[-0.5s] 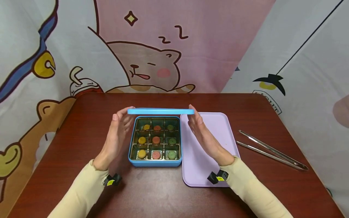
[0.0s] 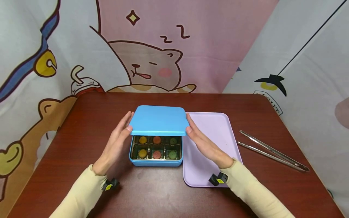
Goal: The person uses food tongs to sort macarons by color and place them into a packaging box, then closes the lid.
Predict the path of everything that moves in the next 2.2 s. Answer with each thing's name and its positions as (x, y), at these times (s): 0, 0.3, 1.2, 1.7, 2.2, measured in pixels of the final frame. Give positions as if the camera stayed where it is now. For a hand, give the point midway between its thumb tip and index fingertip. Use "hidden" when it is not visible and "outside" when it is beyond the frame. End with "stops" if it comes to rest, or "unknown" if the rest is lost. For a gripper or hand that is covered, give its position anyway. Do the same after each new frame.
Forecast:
blue box lid: (159, 121) (159, 125) (157, 135) stops
left hand: (135, 119) (137, 125) (137, 138) (138, 141) unknown
right hand: (191, 120) (192, 123) (190, 131) (190, 132) unknown

